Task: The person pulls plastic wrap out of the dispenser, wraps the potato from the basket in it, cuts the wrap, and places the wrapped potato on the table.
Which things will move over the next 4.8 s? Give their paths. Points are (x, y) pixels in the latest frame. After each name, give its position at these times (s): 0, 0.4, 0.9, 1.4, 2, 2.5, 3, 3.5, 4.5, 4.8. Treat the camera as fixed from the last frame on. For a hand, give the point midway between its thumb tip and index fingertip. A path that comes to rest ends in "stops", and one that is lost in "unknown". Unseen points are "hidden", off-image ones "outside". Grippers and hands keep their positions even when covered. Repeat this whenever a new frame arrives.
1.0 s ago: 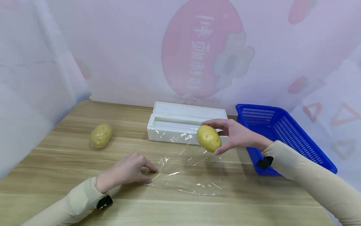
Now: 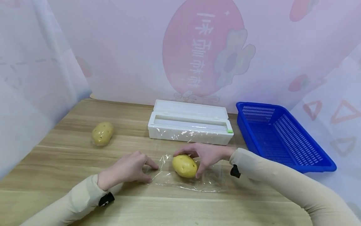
clear plastic wrap sheet: (187, 167) (187, 166) (187, 166) (187, 166) (187, 165) (187, 165) (188, 165) (188, 165) (188, 161) (188, 159)
left hand: (149, 174) (149, 174) (149, 174) (149, 174) (149, 174) (149, 174) (149, 177) (145, 186) (142, 177) (143, 170)
right hand: (178, 165) (179, 165) (180, 163) (181, 160) (185, 152) (203, 160) (217, 171) (219, 182) (221, 186) (221, 182)

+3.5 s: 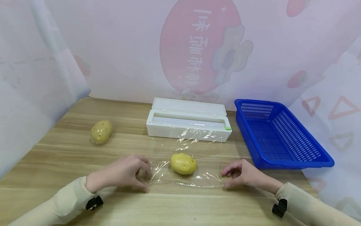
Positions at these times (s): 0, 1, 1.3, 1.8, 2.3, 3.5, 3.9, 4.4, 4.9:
yellow potato: (184, 164) (184, 164) (184, 164) (184, 164) (184, 164) (183, 162) (184, 158) (185, 154) (185, 151)
clear plastic wrap sheet: (186, 162) (186, 159) (186, 157) (186, 155) (188, 155) (189, 153) (189, 150) (187, 147) (186, 145)
left hand: (143, 183) (140, 174) (141, 167) (145, 159) (166, 159) (175, 159) (174, 154) (174, 147) (177, 146)
right hand: (217, 178) (219, 182) (219, 178) (217, 172) (217, 172) (217, 166) (192, 163) (184, 155) (184, 152)

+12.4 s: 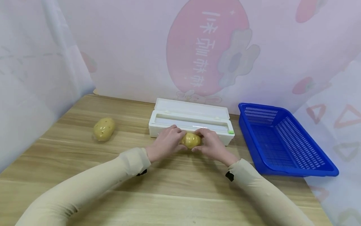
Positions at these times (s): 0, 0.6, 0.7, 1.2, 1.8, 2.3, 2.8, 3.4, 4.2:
clear plastic wrap sheet: (191, 139) (192, 139) (191, 139) (192, 141) (197, 142) (211, 144) stops
left hand: (180, 142) (179, 142) (179, 143) (178, 143) (178, 146) (196, 140) (223, 131) (222, 133) (218, 131)
right hand: (186, 142) (188, 140) (194, 136) (218, 128) (218, 131) stops

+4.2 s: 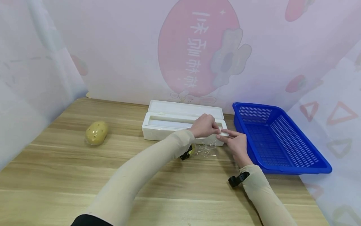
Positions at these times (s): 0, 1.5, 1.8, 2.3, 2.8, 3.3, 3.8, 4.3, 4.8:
clear plastic wrap sheet: (202, 149) (202, 149) (202, 149) (202, 149) (202, 149) (202, 149) (202, 149) (202, 149) (181, 140)
green slide cutter: (219, 131) (206, 131) (188, 129) (160, 126) (153, 125) (148, 125) (147, 125) (150, 124) hidden
left hand: (213, 132) (199, 131) (181, 129) (154, 127) (147, 126) (143, 126) (141, 126) (144, 124) (145, 125)

